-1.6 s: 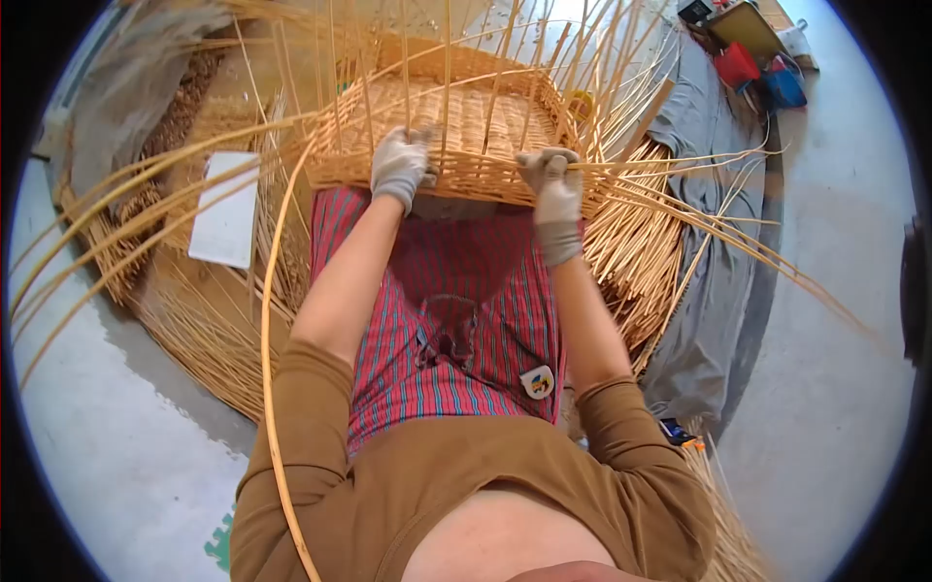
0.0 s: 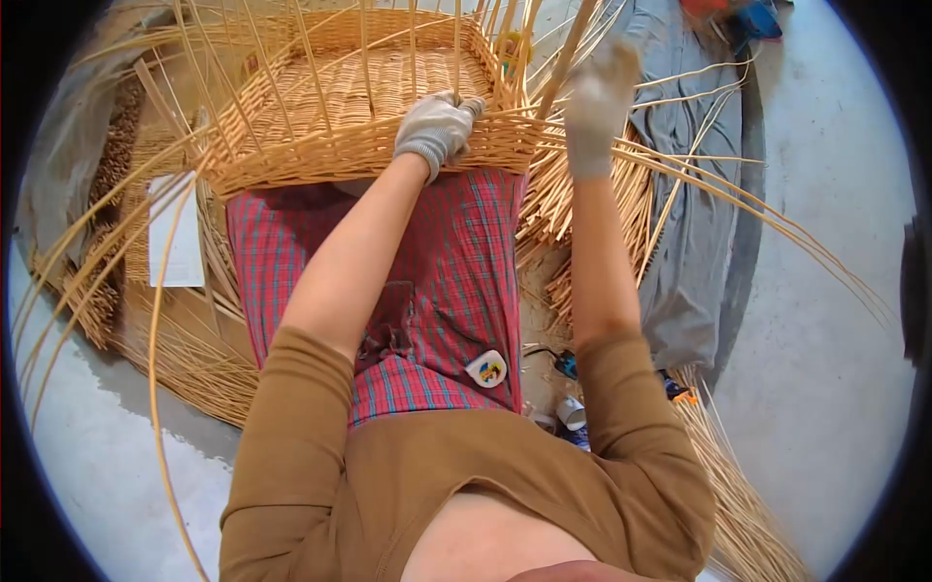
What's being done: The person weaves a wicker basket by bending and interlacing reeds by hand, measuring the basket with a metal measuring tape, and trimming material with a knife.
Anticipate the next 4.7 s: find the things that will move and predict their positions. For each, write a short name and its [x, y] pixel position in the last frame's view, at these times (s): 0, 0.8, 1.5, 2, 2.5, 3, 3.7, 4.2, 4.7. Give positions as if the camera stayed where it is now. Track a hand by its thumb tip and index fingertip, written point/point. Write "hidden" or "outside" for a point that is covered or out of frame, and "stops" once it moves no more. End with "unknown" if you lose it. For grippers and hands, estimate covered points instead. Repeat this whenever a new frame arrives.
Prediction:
wicker basket: [376, 105] [379, 103] [341, 109] [326, 98] [326, 98] [333, 105] [350, 95] [337, 90] [342, 97]
long thin reed: hidden hidden hidden [83, 356] [162, 363] [186, 397] [266, 110] [171, 138] [173, 56]
left hand: [480, 95]/[459, 119] [179, 63]/[174, 78] [177, 64]/[153, 68] [153, 215]/[162, 211] [157, 233]/[180, 188] [209, 207]/[210, 175] [131, 227]/[147, 193] [257, 152]/[224, 166] [231, 135]/[228, 147]
right hand: [574, 66]/[588, 53] [581, 13]/[603, 8] [549, 64]/[567, 49] [290, 232]/[261, 214] [165, 266]/[172, 252] [177, 321]/[183, 306] [345, 81]/[327, 98] [302, 119]/[305, 122] [190, 38]/[205, 23]

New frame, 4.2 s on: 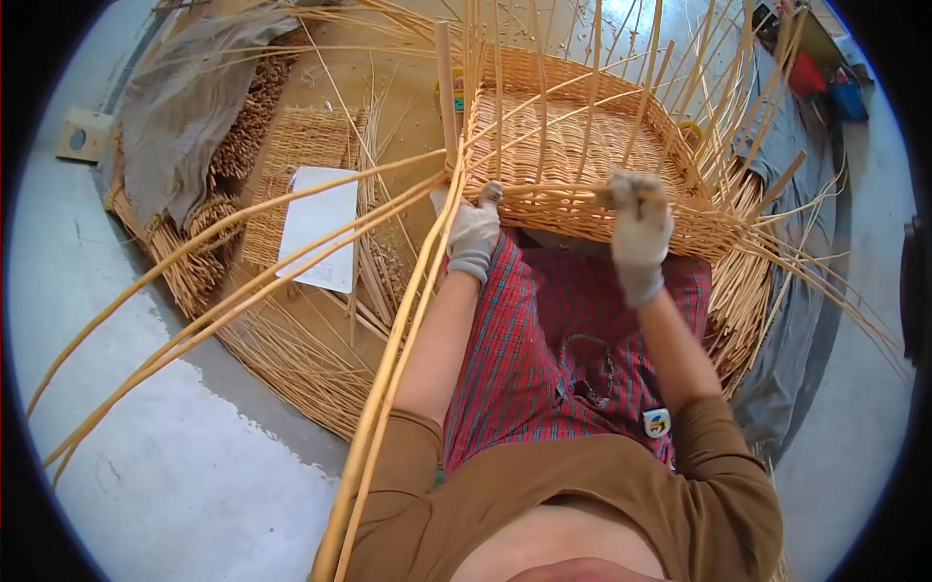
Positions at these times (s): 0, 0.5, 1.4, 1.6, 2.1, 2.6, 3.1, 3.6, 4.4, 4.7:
wicker basket: [585, 153] [592, 162] [597, 158] [603, 153] [592, 153] [595, 162] [592, 156] [586, 160] [603, 160] [609, 164]
long thin reed: [612, 189] [485, 51] [676, 221] [708, 230] [633, 137] [687, 222] [740, 237] [721, 166] [760, 179] [781, 223]
left hand: [499, 186]/[443, 185] [475, 159]/[457, 168] [486, 195]/[457, 188] [553, 197]/[536, 174] [561, 176]/[537, 184] [566, 183]/[541, 185] [575, 159]/[551, 154] [618, 185]/[603, 191] [678, 199]/[663, 198] [681, 195]/[664, 204]
right hand: [619, 193]/[618, 196] [466, 36]/[473, 27] [649, 196]/[647, 197] [663, 213]/[670, 213] [627, 113]/[642, 68] [679, 197]/[670, 192] [698, 208]/[698, 208] [703, 167]/[710, 144] [748, 182]/[756, 169] [778, 204]/[794, 187]

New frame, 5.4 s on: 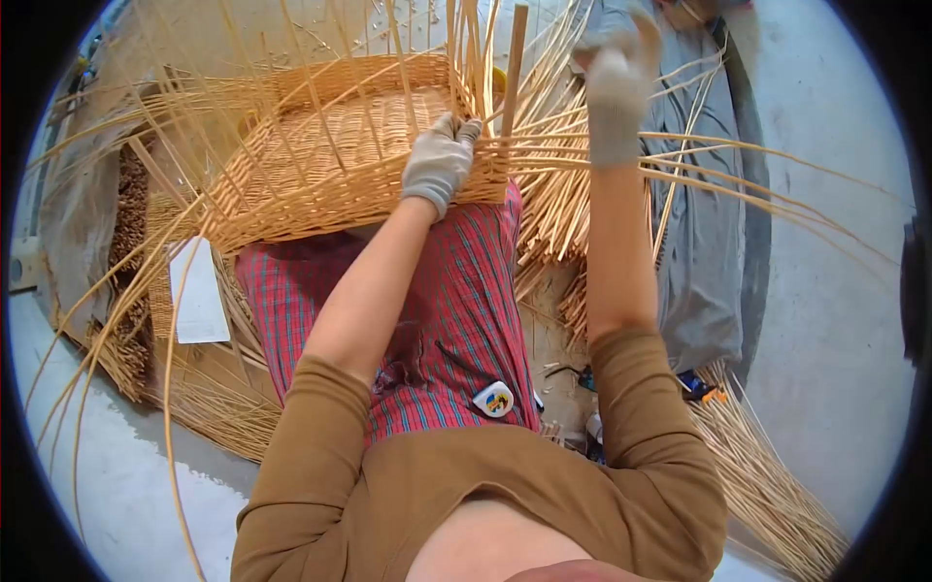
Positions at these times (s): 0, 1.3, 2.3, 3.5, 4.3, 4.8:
white tape measure: [494, 400] [494, 400] [494, 400] [365, 221] [267, 79] [289, 55]
left hand: [477, 127]/[465, 134] [511, 169]/[505, 124] [474, 294]/[481, 273] [134, 326]/[133, 316] [159, 178]/[146, 142] [151, 145]/[152, 124]
right hand: [592, 31]/[609, 14] [481, 174]/[500, 134] [500, 120]/[524, 107] [428, 159]/[444, 162] [270, 78]/[295, 69] [291, 51]/[322, 47]

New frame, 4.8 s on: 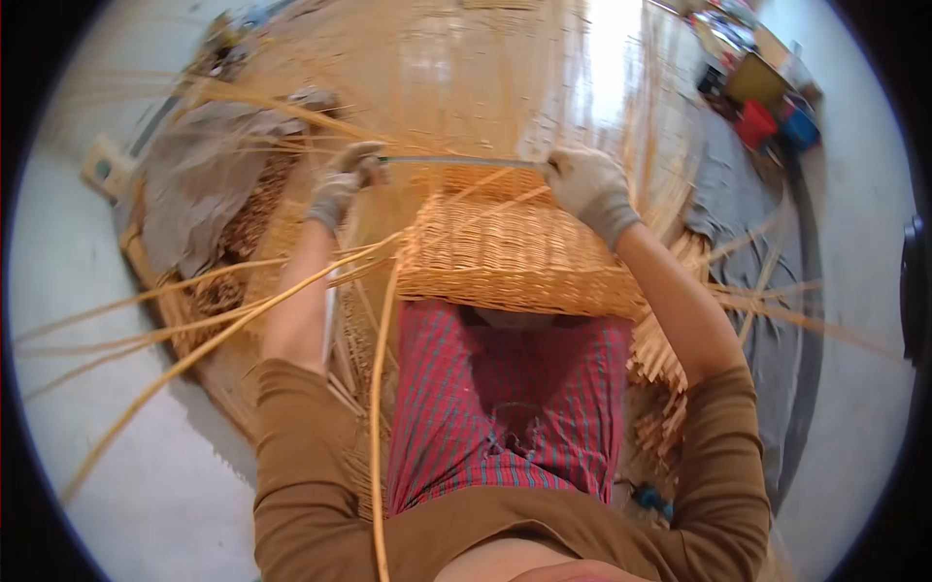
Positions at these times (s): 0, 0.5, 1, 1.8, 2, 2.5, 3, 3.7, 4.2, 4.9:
wicker basket: [513, 244] [513, 244] [513, 244] [541, 241] [534, 243] [541, 248] [527, 243] [540, 242] [527, 238] [520, 237]
white tape measure: [559, 167] [716, 204] [714, 201] [584, 454] stops
long thin reed: hidden hidden hidden [465, 191] [482, 179] [428, 151] [535, 261] [430, 167] [464, 152] [631, 272]
left hand: [373, 161]/[379, 144] [370, 151]/[380, 145] [363, 152]/[374, 146] [405, 282]/[398, 262] [393, 292]/[394, 268] [406, 294]/[397, 271] [432, 289]/[412, 257] [442, 250]/[445, 263] [444, 251]/[438, 268] [434, 241]/[419, 237]
right hand: [544, 160]/[558, 166] [698, 199]/[699, 193] [699, 193]/[695, 187] [412, 249]/[442, 220] [428, 197]/[471, 214] [399, 152]/[402, 144] [522, 265]/[503, 269] [434, 193]/[431, 183] [450, 171]/[463, 132] [583, 251]/[582, 251]

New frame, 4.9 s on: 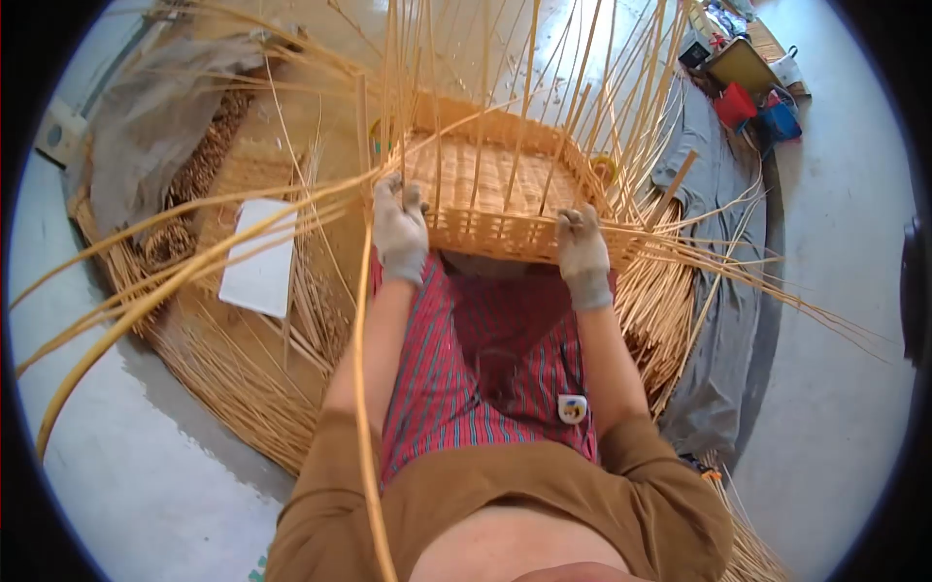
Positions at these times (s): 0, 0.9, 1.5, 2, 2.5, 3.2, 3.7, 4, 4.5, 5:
wicker basket: [495, 182] [495, 183] [507, 179] [504, 179] [493, 180] [520, 188] [511, 186] [518, 188] [500, 187] [502, 187]
long thin reed: [626, 230] [649, 189] [605, 142] [615, 150] [578, 109] [697, 244] [666, 198] [654, 165] hidden hidden
left hand: [420, 181]/[402, 176] [503, 176]/[470, 169] [532, 232]/[537, 169] [547, 220]/[524, 172] [544, 194]/[511, 214] [590, 215]/[575, 215] [598, 206]/[582, 213] [603, 201]/[586, 222] [450, 248]/[444, 234] [341, 242]/[346, 248]
right hand: [579, 203]/[577, 203] [594, 206]/[579, 203] [602, 149]/[583, 159] [604, 156]/[606, 151] [563, 123]/[577, 80] [663, 232]/[669, 231] [664, 204]/[673, 182] [661, 159]/[675, 137] [609, 235]/[636, 212] [290, 311]/[267, 284]

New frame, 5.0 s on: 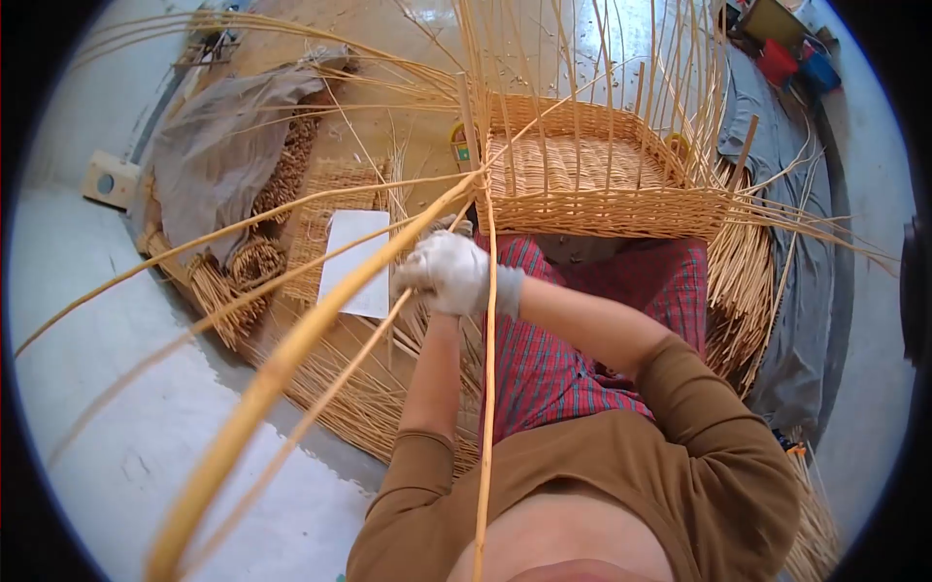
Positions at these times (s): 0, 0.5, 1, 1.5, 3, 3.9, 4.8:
long thin reed: [349, 371] [374, 301] [412, 419] [600, 173] [602, 126] [631, 178] [715, 188]
left hand: [455, 237]/[459, 242] [433, 205]/[446, 183] [498, 209]/[478, 155] [433, 204]/[449, 191] [482, 229]/[474, 216] [566, 154]/[535, 158] [612, 153]/[590, 158]
right hand: [418, 301]/[395, 278] [425, 248]/[437, 247] [442, 369]/[445, 344] [618, 151]/[595, 171] [600, 131]/[606, 113] [638, 176]/[628, 171] [707, 203]/[705, 182]

